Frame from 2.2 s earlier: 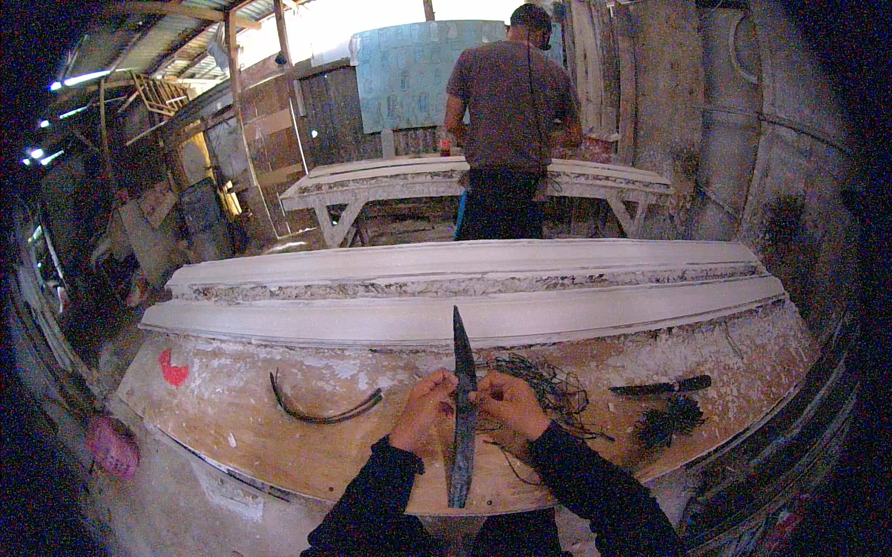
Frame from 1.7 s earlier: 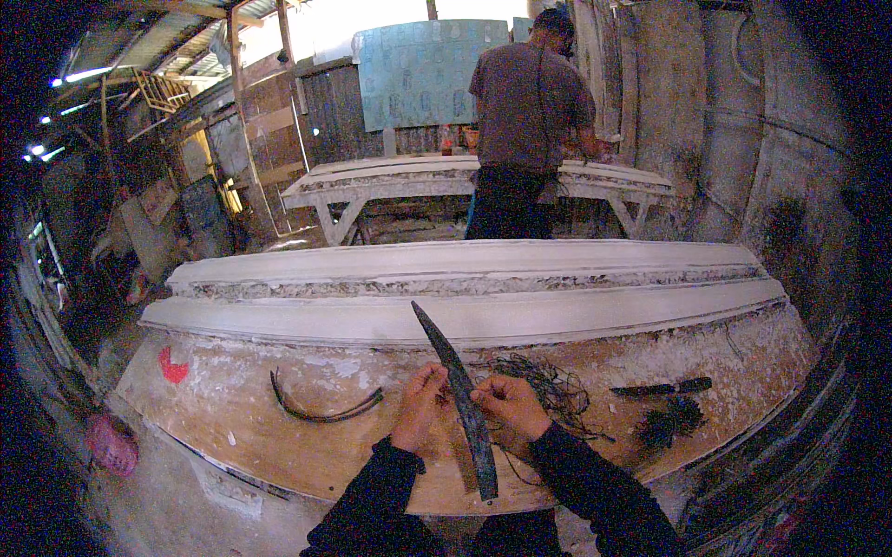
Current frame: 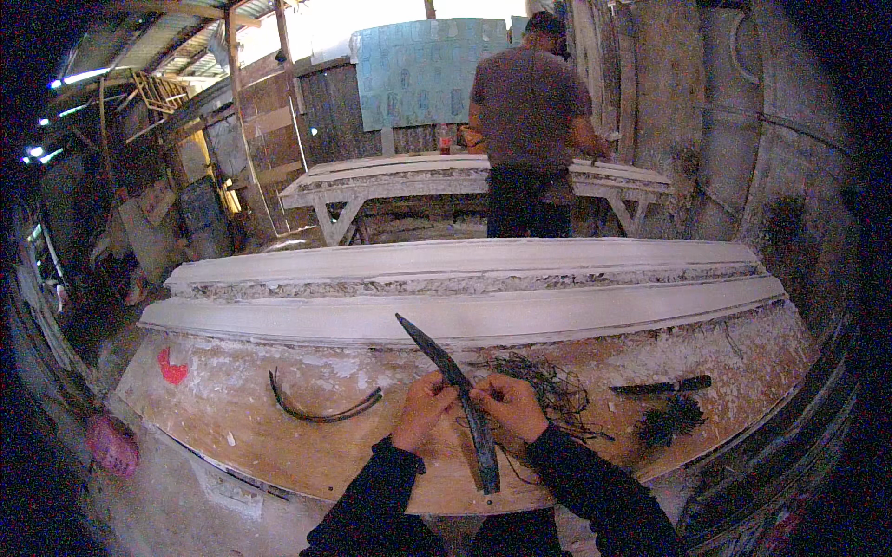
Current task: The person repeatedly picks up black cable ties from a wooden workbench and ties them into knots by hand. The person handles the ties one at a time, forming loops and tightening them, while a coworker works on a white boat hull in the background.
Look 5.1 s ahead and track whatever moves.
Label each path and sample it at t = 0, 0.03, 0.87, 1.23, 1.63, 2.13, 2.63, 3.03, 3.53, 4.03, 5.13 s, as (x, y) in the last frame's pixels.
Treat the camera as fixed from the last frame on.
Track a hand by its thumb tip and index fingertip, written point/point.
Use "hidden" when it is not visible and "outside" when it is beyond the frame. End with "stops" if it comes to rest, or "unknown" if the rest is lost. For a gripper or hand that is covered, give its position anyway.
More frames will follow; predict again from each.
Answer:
black plastic strip: (464, 390) (464, 390) (471, 388) (478, 379) (518, 423) (485, 522) outside outside outside outside (462, 437)
left hand: (456, 387)/(462, 387) (455, 386)/(461, 386) (468, 395)/(473, 384) (478, 390)/(480, 383) (513, 430)/(522, 417) (473, 529)/(479, 514) outside outside outside outside (459, 434)/(454, 434)
right hand: (474, 395)/(477, 396) (474, 394)/(477, 396) (479, 390)/(483, 393) (487, 384)/(491, 384) (513, 436)/(519, 437) (498, 533)/(502, 531) outside outside outside unknown

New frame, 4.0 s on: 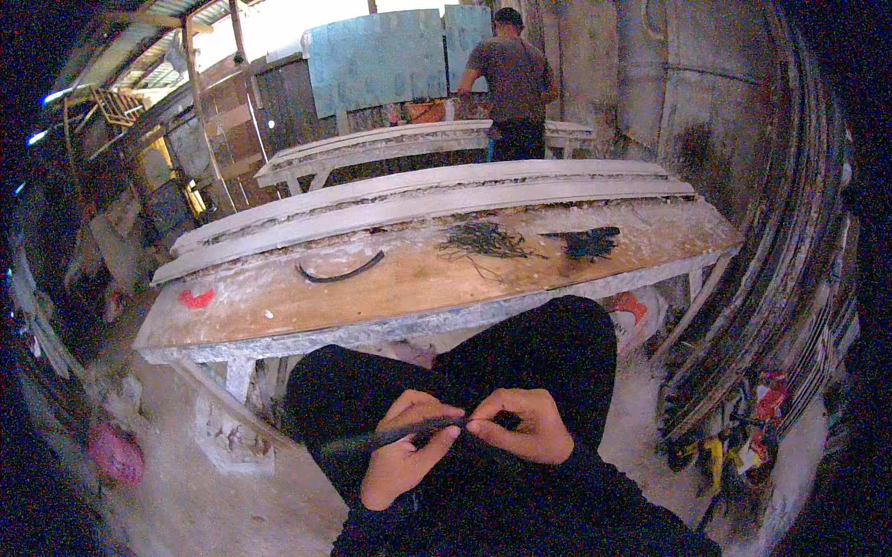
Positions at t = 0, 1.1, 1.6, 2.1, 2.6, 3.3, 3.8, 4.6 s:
black plastic strip: (457, 421) (443, 250) (439, 265) (443, 262) (441, 269) (444, 269) (446, 272) (403, 258)
left hand: (455, 425)/(453, 415) (441, 247)/(438, 250) (431, 265)/(434, 269) (433, 262)/(437, 267) (441, 268)/(440, 268) (442, 272)/(438, 273) (446, 273)/(447, 271) (390, 250)/(394, 251)
right hand: (474, 428)/(471, 421) (448, 247)/(451, 255) (448, 264)/(448, 268) (449, 258)/(451, 262) (448, 270)/(450, 274) stops

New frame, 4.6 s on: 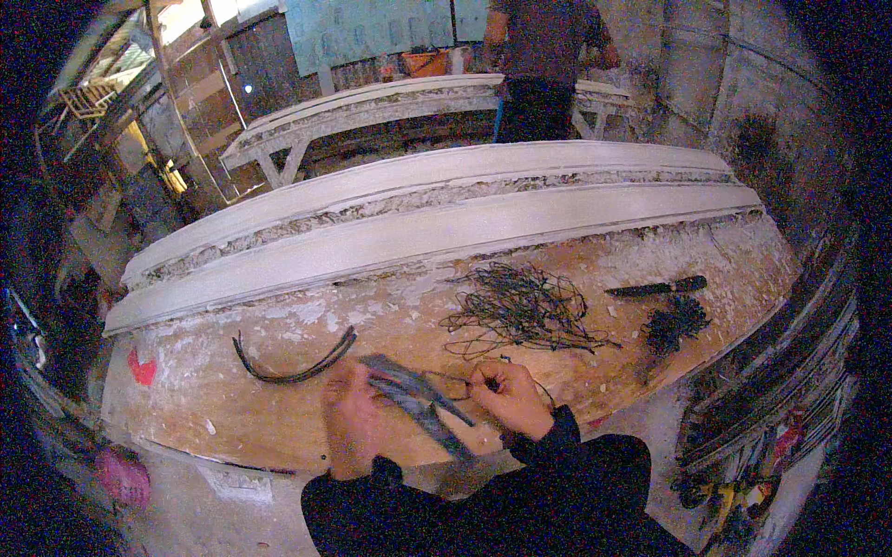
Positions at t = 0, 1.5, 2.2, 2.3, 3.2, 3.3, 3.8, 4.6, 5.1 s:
black plastic strip: (383, 373) (452, 390) (457, 386) (457, 386) (204, 403) (219, 392) (451, 389) (458, 387) (441, 388)
left hand: (358, 369)/(366, 367) (452, 397)/(453, 388) (457, 397)/(454, 389) (457, 397)/(455, 389) (189, 404)/(198, 397) (211, 392)/(219, 388) (443, 390)/(445, 388) (457, 396)/(452, 398) (427, 392)/(433, 392)
right hand: (471, 388)/(476, 392) (464, 398)/(463, 391) (465, 399)/(476, 392) (466, 398)/(477, 392) (475, 380)/(484, 376) (475, 377)/(483, 374) (459, 397)/(461, 387) (464, 400)/(471, 394) (470, 395)/(478, 388)

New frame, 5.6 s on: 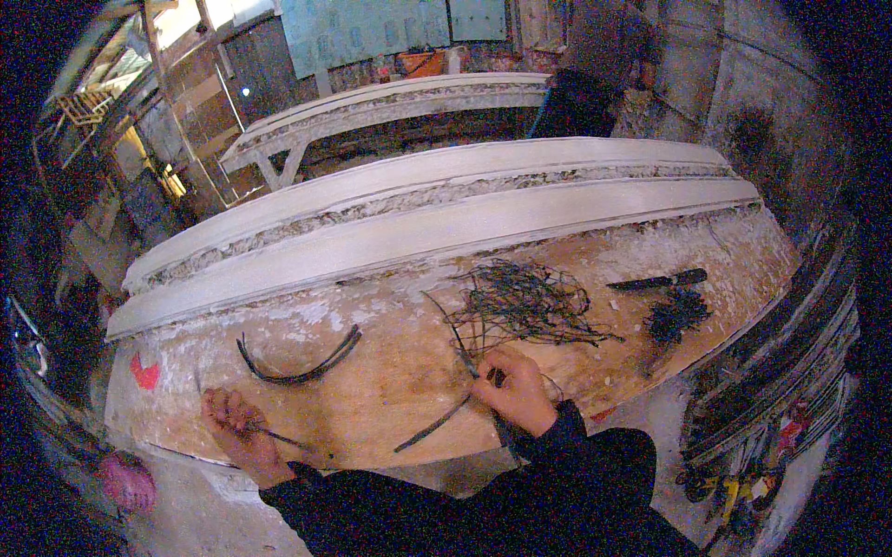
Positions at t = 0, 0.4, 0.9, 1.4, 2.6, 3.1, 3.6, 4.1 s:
black plastic strip: (237, 419) (276, 370) (433, 377) (397, 386) (465, 375) (462, 376) (463, 376) (458, 385)
long black plastic strand: hidden (468, 381) (472, 429) stops
left hand: (205, 396)/(215, 409) (277, 372)/(286, 384) (403, 385)/(402, 379) (355, 372)/(348, 369) (464, 386)/(464, 380) (460, 385)/(457, 377) (464, 386)/(460, 376) (451, 384)/(458, 388)
right hand: (476, 385)/(488, 381) (474, 376)/(478, 366) (513, 341)/(475, 351) (482, 416)/(473, 411) (474, 381)/(476, 378) (470, 382)/(474, 378) (469, 380)/(475, 377) (461, 393)/(470, 387)

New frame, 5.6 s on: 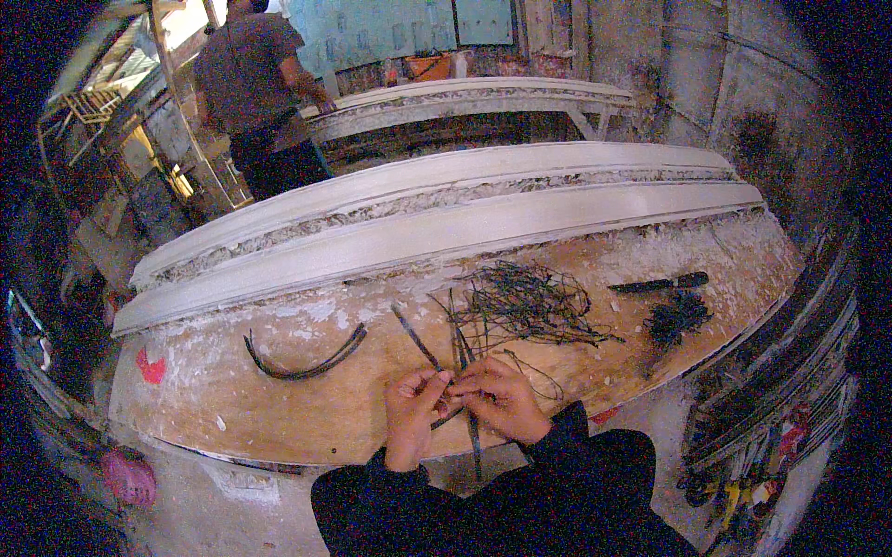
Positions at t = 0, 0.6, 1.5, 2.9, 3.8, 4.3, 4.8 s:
black plastic strip: (440, 370) (427, 371) (446, 368) (472, 396) (461, 392) stops
left hand: (444, 373)/(449, 377) (451, 382)/(454, 382) (460, 391)/(449, 388) (467, 408)/(454, 394) (454, 399)/(448, 388) (457, 389)/(457, 384) (460, 396)/(461, 386)
right hand: (462, 399)/(455, 388) (470, 382)/(471, 385) (473, 394)/(472, 389) (477, 387)/(478, 389) (467, 398)/(470, 388) stops

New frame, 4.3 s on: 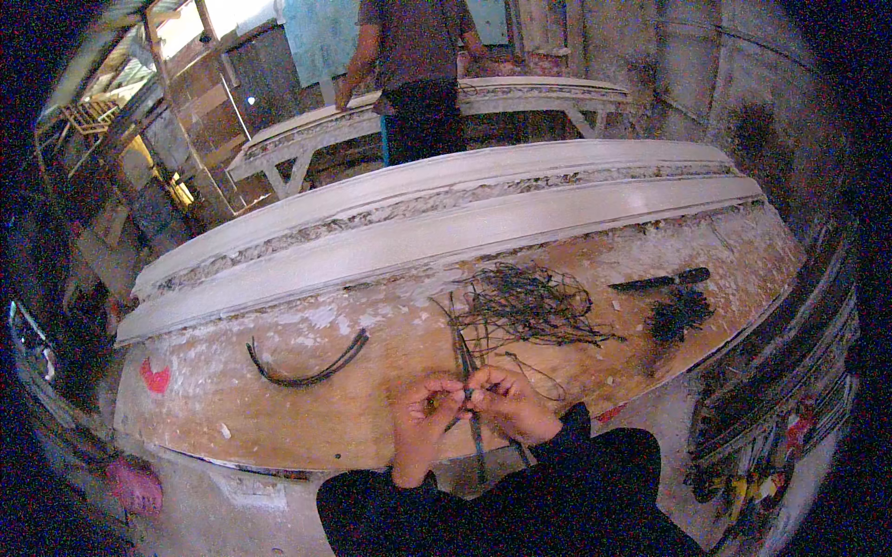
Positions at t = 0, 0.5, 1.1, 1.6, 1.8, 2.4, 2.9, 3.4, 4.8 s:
left hand: (458, 393)/(458, 388) (461, 400)/(462, 389) (462, 401)/(459, 394) (444, 396)/(445, 397) (440, 393)/(439, 395) (489, 431)/(472, 378) (440, 391)/(428, 378) (466, 412)/(457, 413) (470, 409)/(470, 409)
right hand: (471, 398)/(467, 394) (470, 399)/(471, 397) (467, 405)/(463, 396) (464, 413)/(461, 396) (464, 418)/(467, 400) (484, 390)/(495, 382) (511, 385)/(500, 376) (496, 393)/(498, 370) (495, 399)/(501, 397)

